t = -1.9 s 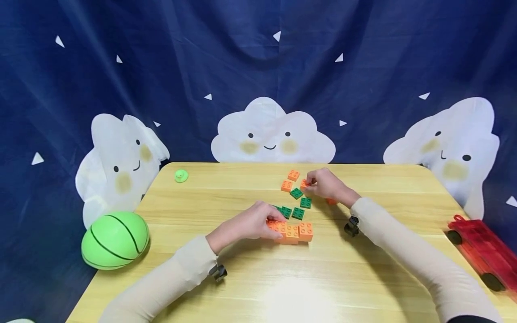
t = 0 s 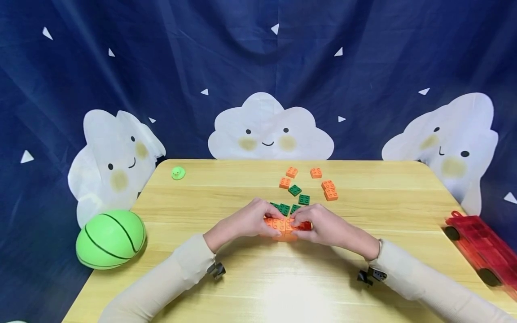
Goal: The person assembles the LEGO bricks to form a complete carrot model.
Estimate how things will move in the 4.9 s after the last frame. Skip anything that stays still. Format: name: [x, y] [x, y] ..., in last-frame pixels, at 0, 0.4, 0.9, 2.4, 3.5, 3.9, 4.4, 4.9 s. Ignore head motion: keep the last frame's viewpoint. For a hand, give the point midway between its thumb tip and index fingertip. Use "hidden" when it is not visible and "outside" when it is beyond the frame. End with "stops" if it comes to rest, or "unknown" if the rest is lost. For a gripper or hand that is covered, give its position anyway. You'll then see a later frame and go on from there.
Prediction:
orange square brick: [285, 182] [285, 182] [285, 182] [280, 185] [273, 210] [272, 219] stops
left hand: [282, 230] [282, 230] [282, 231] [279, 188] [277, 212] [274, 223] stops

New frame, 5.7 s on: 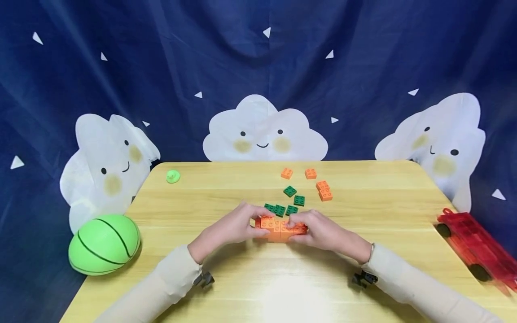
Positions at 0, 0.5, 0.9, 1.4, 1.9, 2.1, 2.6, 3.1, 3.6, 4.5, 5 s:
orange square brick: [326, 195] [326, 194] [327, 193] [328, 199] [292, 212] [283, 222] stops
right hand: [288, 240] [308, 199] [321, 196] [328, 203] [292, 220] [285, 230] [281, 231] [282, 232] [283, 233] [284, 233] [292, 209]

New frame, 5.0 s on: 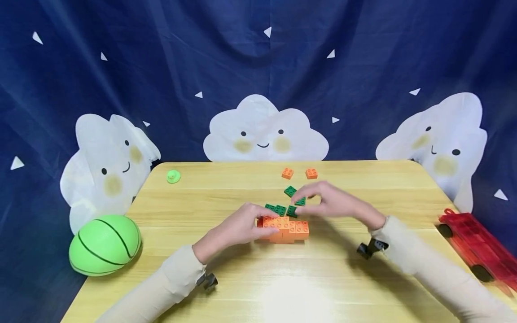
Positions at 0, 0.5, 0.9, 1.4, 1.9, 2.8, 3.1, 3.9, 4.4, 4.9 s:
orange square brick: [323, 186] [323, 186] [324, 188] [305, 202] [297, 221] stops
orange square brick: [288, 173] [288, 173] [288, 173] [288, 173] [288, 173] [288, 173] [288, 173] [288, 173] [288, 174] [271, 185]
left hand: [279, 226] [278, 226] [279, 226] [279, 227] [279, 227] [279, 227] [279, 226] [277, 186] [284, 175] [272, 191]
right hand: [294, 209] [324, 190] [324, 192] [306, 208] [300, 229] [297, 235] stops

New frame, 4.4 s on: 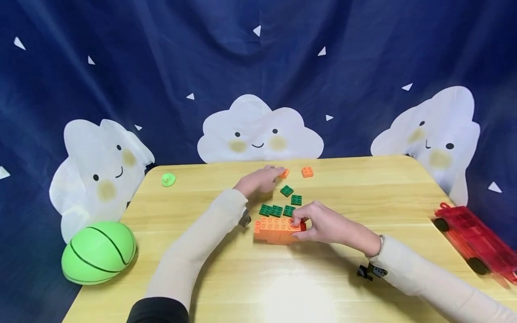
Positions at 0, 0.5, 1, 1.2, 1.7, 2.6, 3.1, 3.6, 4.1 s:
orange square brick: [284, 173] [266, 185] [257, 191] [260, 196] [264, 221] stops
left hand: [280, 174] [267, 191] [260, 192] [265, 198] [269, 224] stops
right hand: [295, 236] [296, 235] [288, 236] [287, 237] [287, 236] [290, 235] [290, 235] [289, 228] [307, 172]

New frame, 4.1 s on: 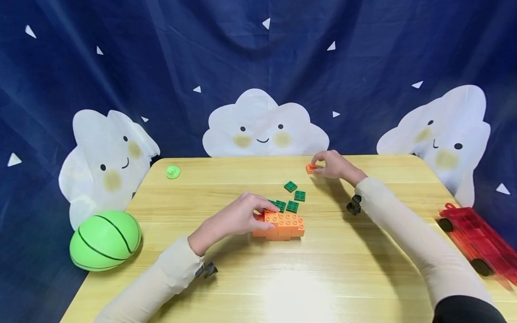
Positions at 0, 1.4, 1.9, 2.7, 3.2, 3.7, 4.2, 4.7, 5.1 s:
orange square brick: [311, 168] [291, 213] [284, 216] stops
dark green square brick: [300, 196] [300, 196] [300, 196] [300, 196] [300, 196] [300, 196] [300, 196] [301, 194] [294, 214]
right hand: [312, 169] [293, 221] [286, 226] [287, 227] [287, 227] [291, 192] [299, 198] [300, 200] [293, 218]

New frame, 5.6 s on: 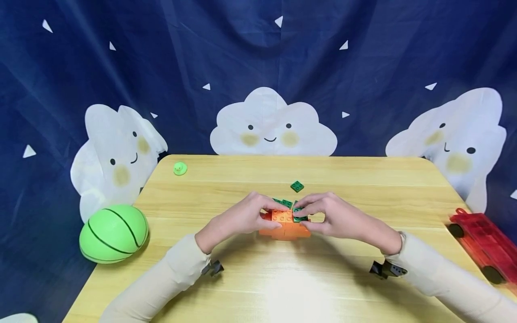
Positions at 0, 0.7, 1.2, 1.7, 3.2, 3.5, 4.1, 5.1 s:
dark green square brick: [277, 201] [277, 201] [277, 201] [275, 203] [273, 214] stops
left hand: [285, 220] [285, 220] [280, 203] [276, 205] [274, 218] [275, 218] [277, 218] [274, 224]
right hand: [297, 222] [297, 222] [294, 227] [297, 228] [294, 228] [294, 228] [293, 228] [301, 199]

